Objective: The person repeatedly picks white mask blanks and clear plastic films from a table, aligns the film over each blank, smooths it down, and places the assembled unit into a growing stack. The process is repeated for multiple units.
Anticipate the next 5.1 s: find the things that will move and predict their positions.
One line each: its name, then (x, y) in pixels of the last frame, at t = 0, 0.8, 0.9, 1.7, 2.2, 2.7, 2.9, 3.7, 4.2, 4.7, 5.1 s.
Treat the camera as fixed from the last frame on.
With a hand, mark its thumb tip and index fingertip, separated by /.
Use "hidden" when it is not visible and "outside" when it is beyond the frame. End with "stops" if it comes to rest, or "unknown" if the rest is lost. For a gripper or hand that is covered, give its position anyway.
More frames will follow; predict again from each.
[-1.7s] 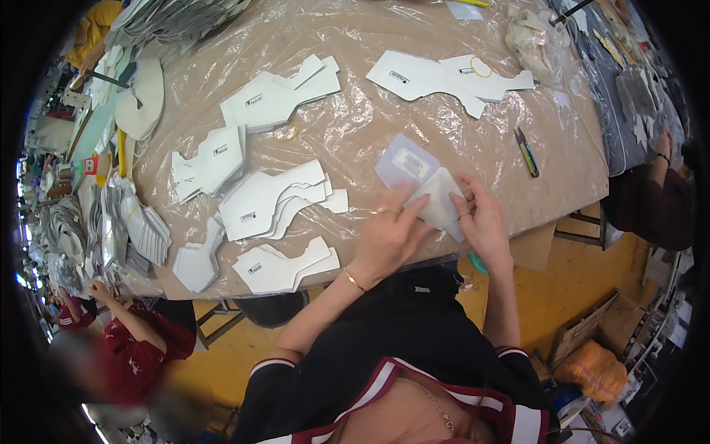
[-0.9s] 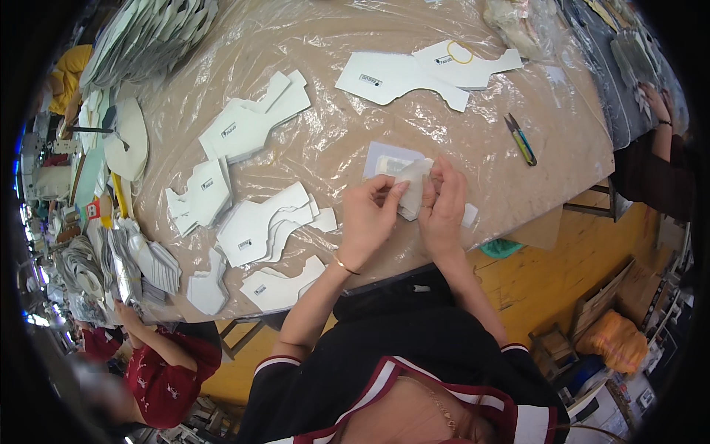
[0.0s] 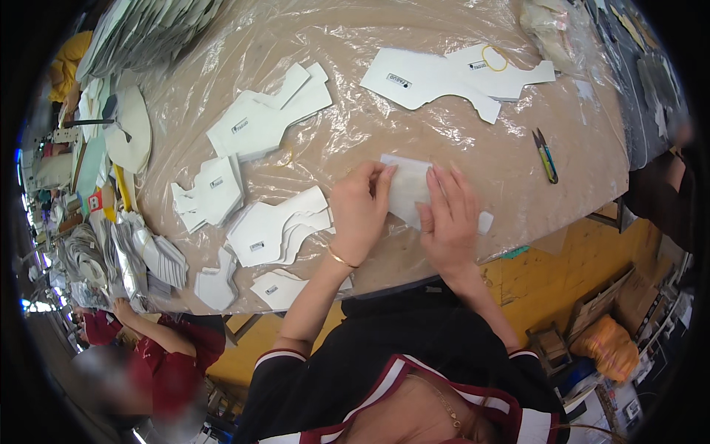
white fabric blank with logo and backing layer: (409, 193) (395, 187) (396, 186) (407, 174) (400, 168) (395, 187) (317, 255) (293, 272) (254, 231) stops
left hand: (394, 172)/(384, 170) (374, 171)/(361, 159) (386, 180)/(375, 154) (416, 210)/(404, 162) (420, 176)/(393, 132) (369, 238)/(346, 193) (269, 250)/(294, 214) (248, 275)/(247, 258) (223, 290)/(223, 279) (237, 272)/(230, 261) (353, 240)/(349, 224)
right hand: (414, 205)/(430, 173) (388, 211)/(411, 163) (393, 209)/(412, 162) (414, 229)/(415, 184) (430, 177)/(429, 139) (410, 193)/(421, 152) (372, 244)/(333, 226) (326, 250)/(335, 240) (280, 205)/(284, 184) (308, 184)/(301, 159) (433, 85)/(453, 50)

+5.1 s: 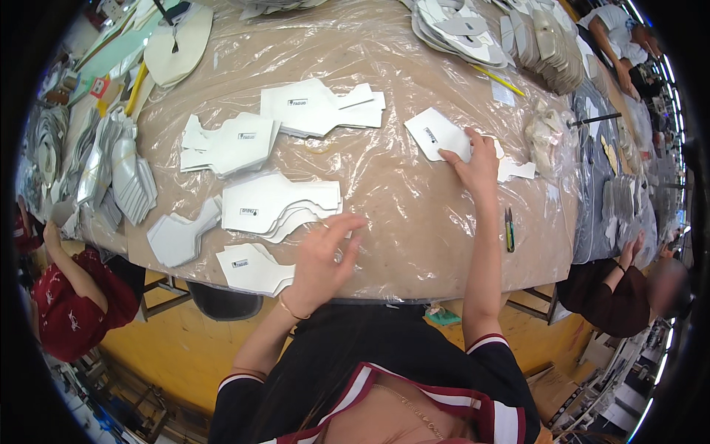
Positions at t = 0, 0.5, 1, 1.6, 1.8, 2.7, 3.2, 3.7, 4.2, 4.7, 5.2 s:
white fabric blank with logo and backing layer: (443, 138) (413, 208) (405, 220) (422, 228) (412, 221) (389, 240) (396, 240) (389, 220) (396, 224) (399, 223) (406, 222)
left hand: (355, 237)/(360, 221) (366, 212)/(384, 215) (372, 224)/(377, 225) (378, 230)/(389, 218) (389, 232)/(396, 220) (387, 217)/(387, 218) (393, 211)/(392, 204) (398, 241)/(399, 242) (411, 254)/(414, 253) (416, 253)/(418, 253) (408, 252)/(407, 253)
right hand: (447, 151)/(471, 132) (439, 229)/(439, 220) (407, 262)/(414, 240) (450, 226)/(444, 214) (438, 229)/(436, 213) (424, 243)/(417, 237) (424, 239)/(416, 233) (405, 249)/(410, 224) (425, 265)/(425, 244) (431, 266)/(430, 245) (441, 232)/(436, 225)

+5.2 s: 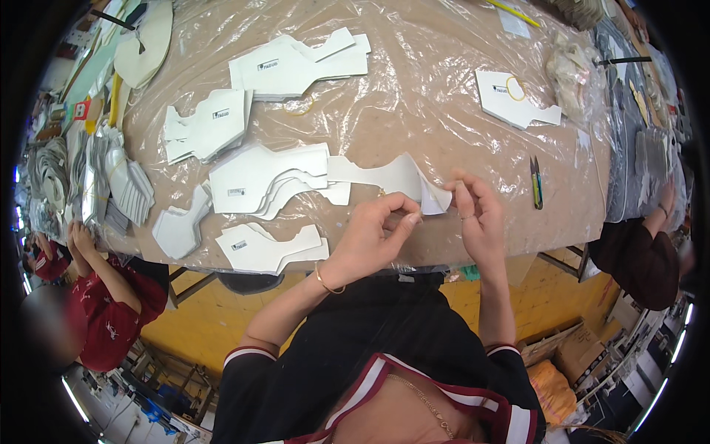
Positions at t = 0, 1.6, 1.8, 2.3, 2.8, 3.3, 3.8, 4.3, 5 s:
left hand: (416, 217)/(416, 216) (418, 215)/(422, 210) (419, 208)/(427, 202) (416, 202)/(422, 199) (417, 202)/(422, 197) (418, 202)/(422, 199) (423, 201)/(427, 198) (422, 200)/(426, 198) (413, 206)/(416, 205)
right hand: (455, 190)/(449, 181) (437, 218)/(435, 198) (442, 221)/(438, 195) (435, 204)/(435, 192) (437, 207)/(436, 191) (436, 208)/(437, 192) (438, 204)/(440, 191) (439, 202)/(442, 189) (452, 193)/(454, 183)

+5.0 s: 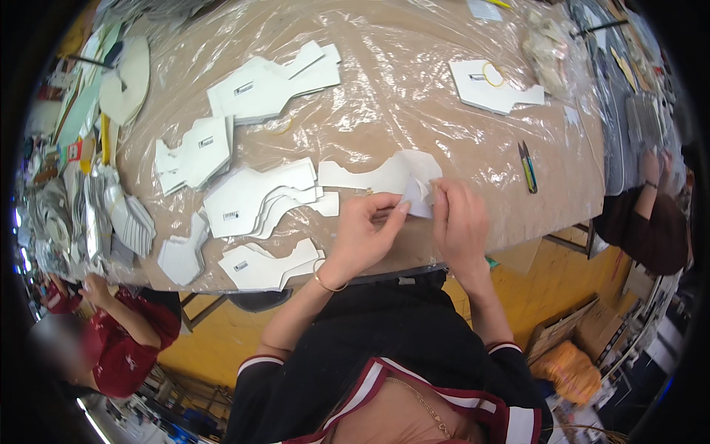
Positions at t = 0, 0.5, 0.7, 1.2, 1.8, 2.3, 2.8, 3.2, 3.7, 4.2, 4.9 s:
white fabric blank with logo and backing layer: (403, 176) (403, 185) (402, 185) (390, 198) (389, 195) (288, 276) (342, 234) (329, 241) (324, 247) (329, 257) (403, 202)
left hand: (403, 208)/(406, 206) (391, 212)/(396, 210) (389, 214)/(392, 211) (357, 223)/(361, 224) (352, 215)/(355, 216) (228, 283)/(233, 278) (315, 221)/(328, 226) (279, 224)/(318, 213) (267, 234)/(294, 248) (362, 223)/(379, 232) (370, 200)/(360, 199)
right hand: (441, 190)/(441, 180) (420, 214)/(428, 195) (413, 211)/(418, 203) (431, 175)/(436, 172) (555, 216)/(554, 212) (500, 240)/(502, 245) (456, 213)/(451, 191) (357, 228)/(347, 221) (360, 253)/(363, 273) (372, 263)/(370, 278) (441, 182)/(445, 189)

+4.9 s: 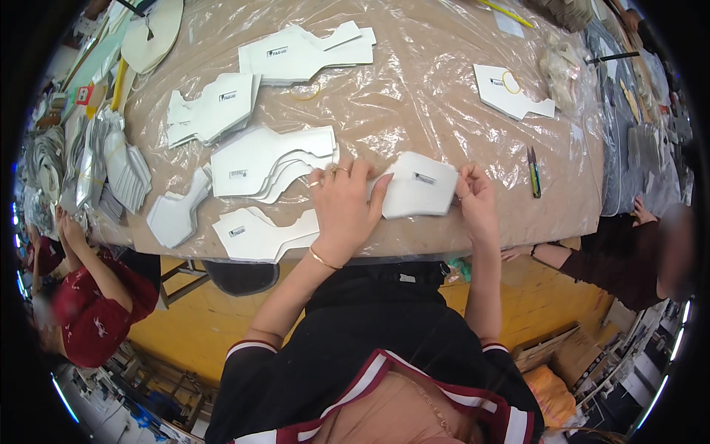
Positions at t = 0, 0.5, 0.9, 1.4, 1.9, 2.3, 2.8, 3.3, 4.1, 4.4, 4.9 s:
white fabric blank with logo and backing layer: (415, 186) (407, 179) (406, 175) (411, 178) (409, 180) (415, 184) (411, 181) (408, 180) (413, 181) (411, 180) (407, 178)
left hand: (384, 179)/(373, 178) (424, 205)/(416, 190) (417, 195)/(419, 195) (413, 198)/(413, 201) (420, 209)/(421, 190) (407, 207)/(412, 181) (422, 218)/(421, 189) (410, 211)/(412, 195) (409, 207)/(409, 203) (405, 199)/(404, 200) (390, 190)/(393, 193)
right hand: (453, 173)/(456, 181) (443, 188)/(443, 172) (428, 191)/(433, 180) (444, 173)/(445, 176) (442, 184)/(450, 164) (441, 186)/(442, 165) (436, 192)/(433, 174) (432, 204)/(431, 182) (428, 191)/(458, 165) (426, 194)/(454, 163) (428, 194)/(445, 174)

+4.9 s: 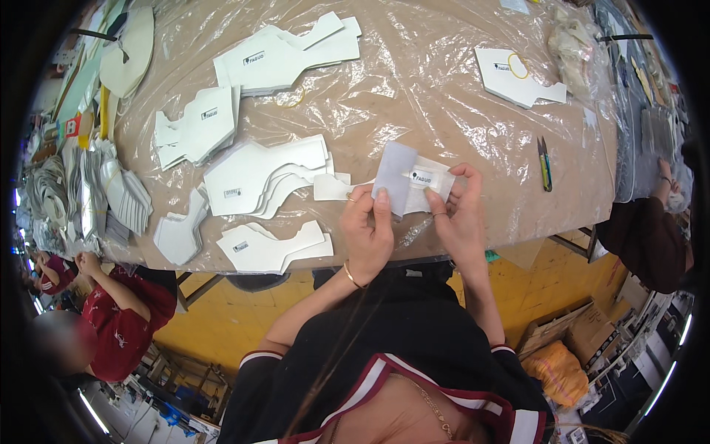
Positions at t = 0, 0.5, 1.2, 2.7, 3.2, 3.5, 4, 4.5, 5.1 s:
white fabric blank with logo and backing layer: (408, 179) (412, 177) (414, 180) (416, 182) (413, 183) (412, 184) (413, 184) (425, 194) (412, 196)
left hand: (390, 195)/(393, 196) (426, 208)/(424, 190) (420, 218)/(427, 191) (406, 209)/(411, 183) (416, 216)/(423, 192) (415, 216)/(425, 193) (421, 226)/(426, 191) (409, 225)/(411, 198) (404, 221)/(404, 183)
right hand: (431, 193)/(449, 171) (436, 196)/(438, 186) (447, 200)/(459, 180) (440, 199)/(456, 173) (444, 204)/(453, 201) (443, 206)/(453, 199) (446, 207)/(453, 177) (469, 192)/(496, 152) (430, 177)/(436, 165)

